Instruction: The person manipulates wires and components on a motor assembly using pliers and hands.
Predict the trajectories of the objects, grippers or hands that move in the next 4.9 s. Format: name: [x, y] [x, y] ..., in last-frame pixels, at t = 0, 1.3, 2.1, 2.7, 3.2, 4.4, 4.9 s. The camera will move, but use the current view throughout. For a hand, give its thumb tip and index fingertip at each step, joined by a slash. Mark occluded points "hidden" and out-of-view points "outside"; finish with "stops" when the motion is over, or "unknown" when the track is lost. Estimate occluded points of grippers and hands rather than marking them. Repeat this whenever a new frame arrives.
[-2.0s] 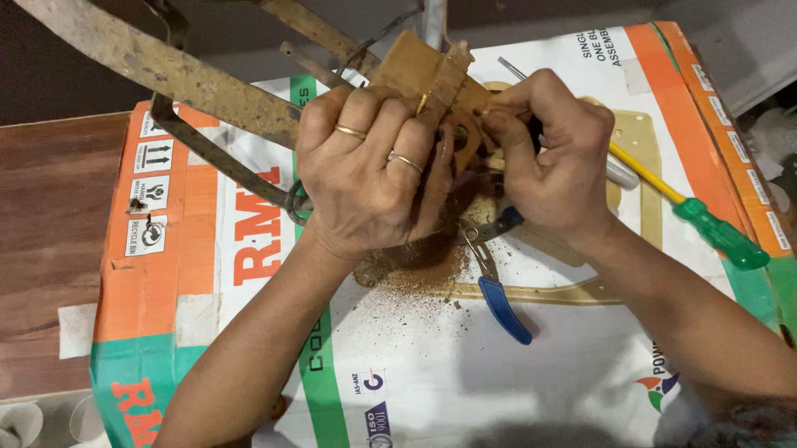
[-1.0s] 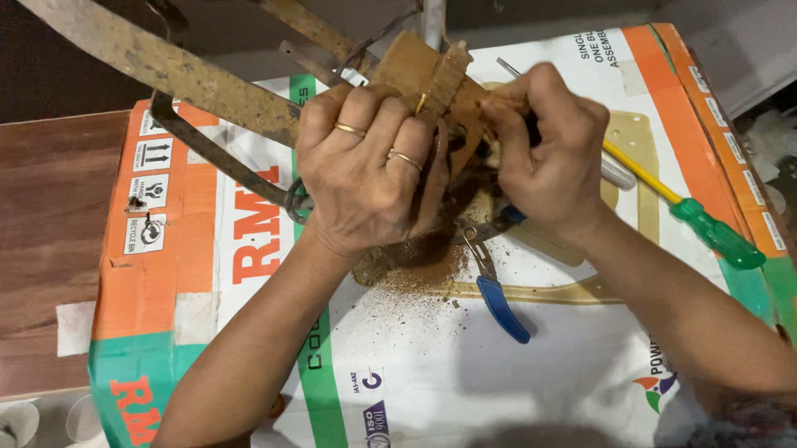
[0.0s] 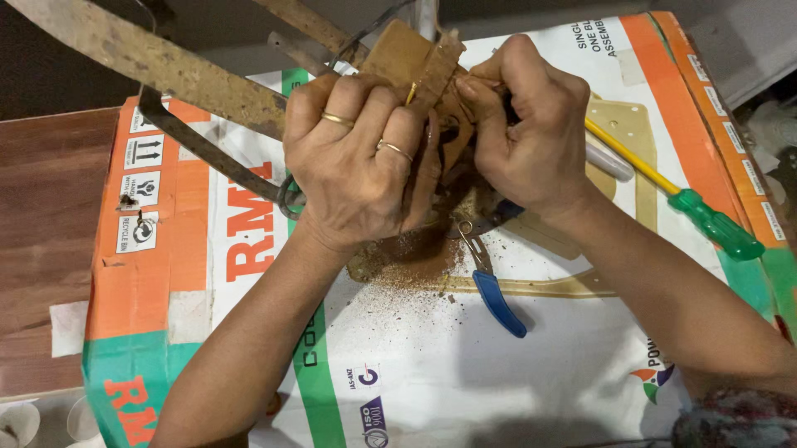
blue-handled wire stripper: [481, 254] [481, 254] [481, 254] [481, 254] [483, 257] [427, 182] [455, 154]
left hand: [435, 131]/[416, 104] [431, 121]/[416, 108] [424, 125]/[415, 106] [414, 142]/[420, 79] [420, 130]/[424, 76] [433, 142]/[449, 92] [433, 150]/[453, 88]
right hand: [465, 72]/[490, 96] [479, 121]/[494, 131] [482, 111]/[502, 126] [469, 222]/[494, 172] [454, 242]/[481, 214] [444, 141]/[515, 111] [500, 121]/[521, 105]

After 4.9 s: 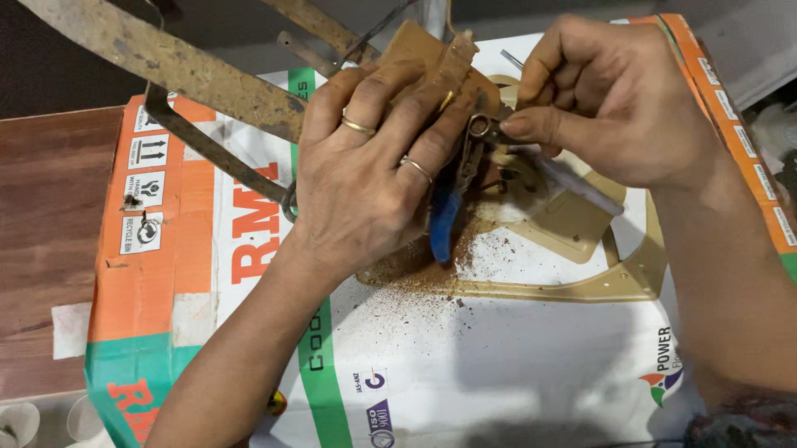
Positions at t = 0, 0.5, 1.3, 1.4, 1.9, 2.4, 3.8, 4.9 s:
blue-handled wire stripper: [471, 159] [475, 170] [486, 157] [490, 151] [535, 140] [515, 144] [493, 133] [497, 140]
left hand: [443, 154]/[464, 91] [452, 150]/[455, 106] [438, 137]/[438, 87] [452, 143]/[450, 85] [452, 135]/[396, 105] [456, 136]/[407, 123] [440, 126]/[418, 126] [436, 137]/[423, 140]
right hand: [509, 125]/[531, 109] [495, 136]/[519, 119] [485, 235]/[512, 89] [500, 230]/[504, 86] [531, 211]/[547, 94] [503, 224]/[510, 104] [487, 191]/[494, 100] [466, 189]/[510, 116]

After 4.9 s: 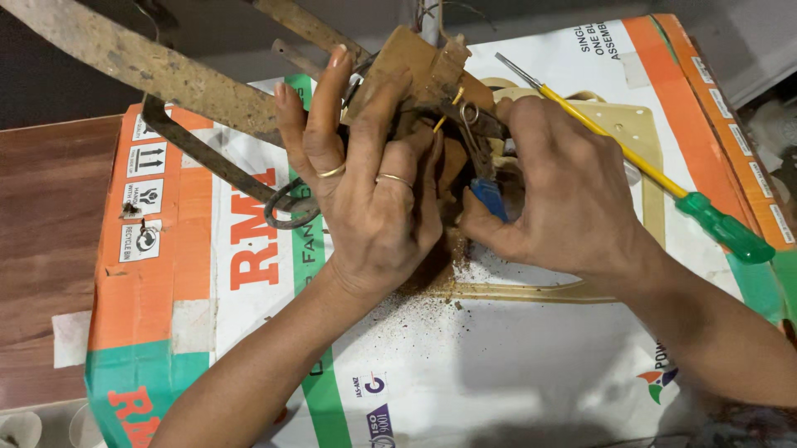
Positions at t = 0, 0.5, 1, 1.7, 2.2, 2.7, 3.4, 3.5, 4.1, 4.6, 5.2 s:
blue-handled wire stripper: [484, 149] [500, 142] [489, 147] [500, 148] [499, 149] [495, 150] [483, 143] [499, 145] [508, 148] [502, 157] [501, 147]
yellow wire: [446, 113] [445, 120] [442, 121] [449, 124] [443, 122] [450, 119] [438, 115] [442, 118] [448, 126] [446, 135] [449, 123]
right hand: [462, 194]/[503, 122] [507, 199]/[494, 115] [475, 189]/[508, 109] [501, 210]/[529, 121] [498, 210]/[528, 118] [492, 212]/[517, 123] [481, 195]/[490, 119] [500, 201]/[491, 116] [511, 211]/[504, 114] [503, 218]/[506, 113] [494, 191]/[518, 104]

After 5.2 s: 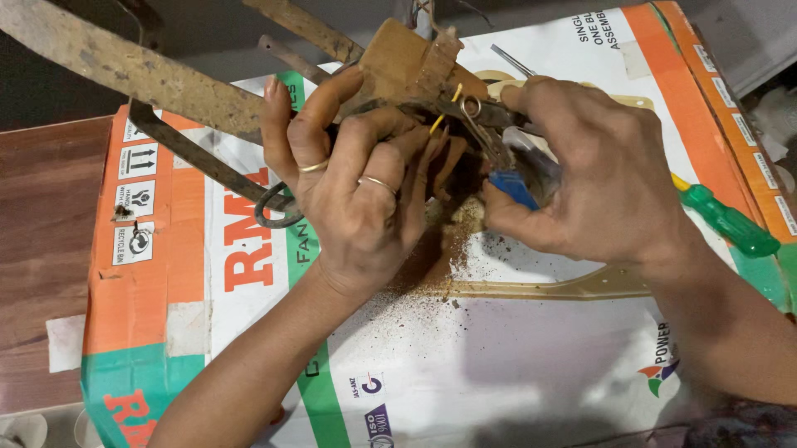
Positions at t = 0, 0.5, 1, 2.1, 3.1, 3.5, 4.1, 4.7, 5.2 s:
blue-handled wire stripper: [496, 142] [510, 142] [512, 142] [501, 141] [508, 148] [495, 143] [518, 147] [501, 156] [503, 146]
yellow wire: [441, 118] [444, 116] [453, 120] [444, 121] [458, 118] [444, 118] [453, 125] [450, 124] [445, 128]
left hand: [428, 139]/[418, 139] [421, 149]/[413, 147] [414, 142]/[415, 137] [433, 150]/[418, 137] [435, 149]/[418, 138] [423, 147]/[414, 133] [436, 167]/[413, 157] [430, 156]/[412, 148] [429, 151]/[410, 146]
right hand: [490, 188]/[513, 98] [523, 188]/[495, 129] [521, 196]/[518, 84] [487, 174]/[518, 97] [503, 195]/[520, 90] [488, 177]/[518, 107] [537, 194]/[501, 123] [505, 210]/[525, 110] [503, 183]/[528, 109]

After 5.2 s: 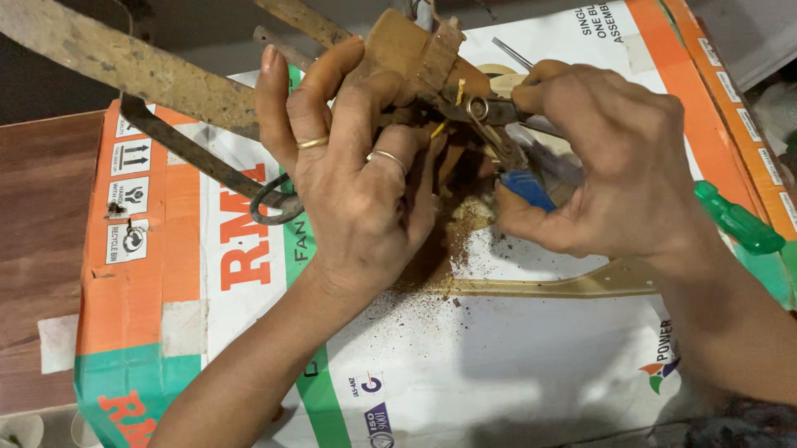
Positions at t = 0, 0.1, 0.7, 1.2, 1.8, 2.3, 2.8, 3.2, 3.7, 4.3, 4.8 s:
blue-handled wire stripper: [504, 142] [504, 139] [535, 154] [485, 215] [482, 228] stops
yellow wire: [445, 123] [445, 119] [459, 129] [465, 126] [461, 129] [466, 118] [458, 128] [464, 129] stops
left hand: [428, 146]/[408, 142] [429, 140]/[412, 134] [421, 149]/[414, 145] [444, 157]/[437, 131] [436, 153]/[443, 126] [434, 163]/[447, 123] [441, 166]/[445, 126] [440, 167]/[449, 128] [437, 171]/[445, 128] [440, 169]/[443, 138] [437, 166]/[445, 136]
right hand: [503, 180]/[530, 103] [507, 183]/[527, 105] [576, 204]/[520, 124] [507, 176]/[507, 118] [461, 127]/[475, 120] [467, 97]/[493, 119] [461, 95]/[497, 120] [462, 77]/[492, 149] [476, 133]/[485, 104] [470, 94]/[511, 143] [479, 85]/[482, 148]

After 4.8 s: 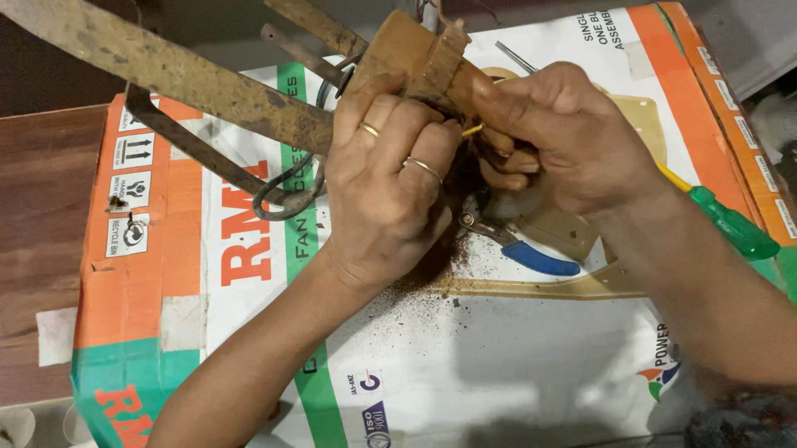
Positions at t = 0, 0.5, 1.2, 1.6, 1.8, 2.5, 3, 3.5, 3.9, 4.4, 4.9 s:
left hand: [445, 164]/[453, 134] [458, 153]/[457, 102] [453, 154]/[450, 129] [461, 185]/[458, 148] [453, 157]/[450, 114] [440, 166]/[455, 112] [449, 158]/[445, 127] [454, 154]/[450, 115] [457, 164]/[452, 139] [454, 154]/[447, 122] [452, 149]/[449, 109]
right hand: [488, 85]/[489, 148] [472, 122]/[484, 116] [474, 102]/[496, 123] [486, 103]/[467, 129] [491, 88]/[489, 134] [465, 126]/[493, 123] [483, 116]/[519, 132] [480, 123]/[491, 93] [474, 113]/[497, 130] [461, 90]/[503, 143] [485, 216]/[490, 203]

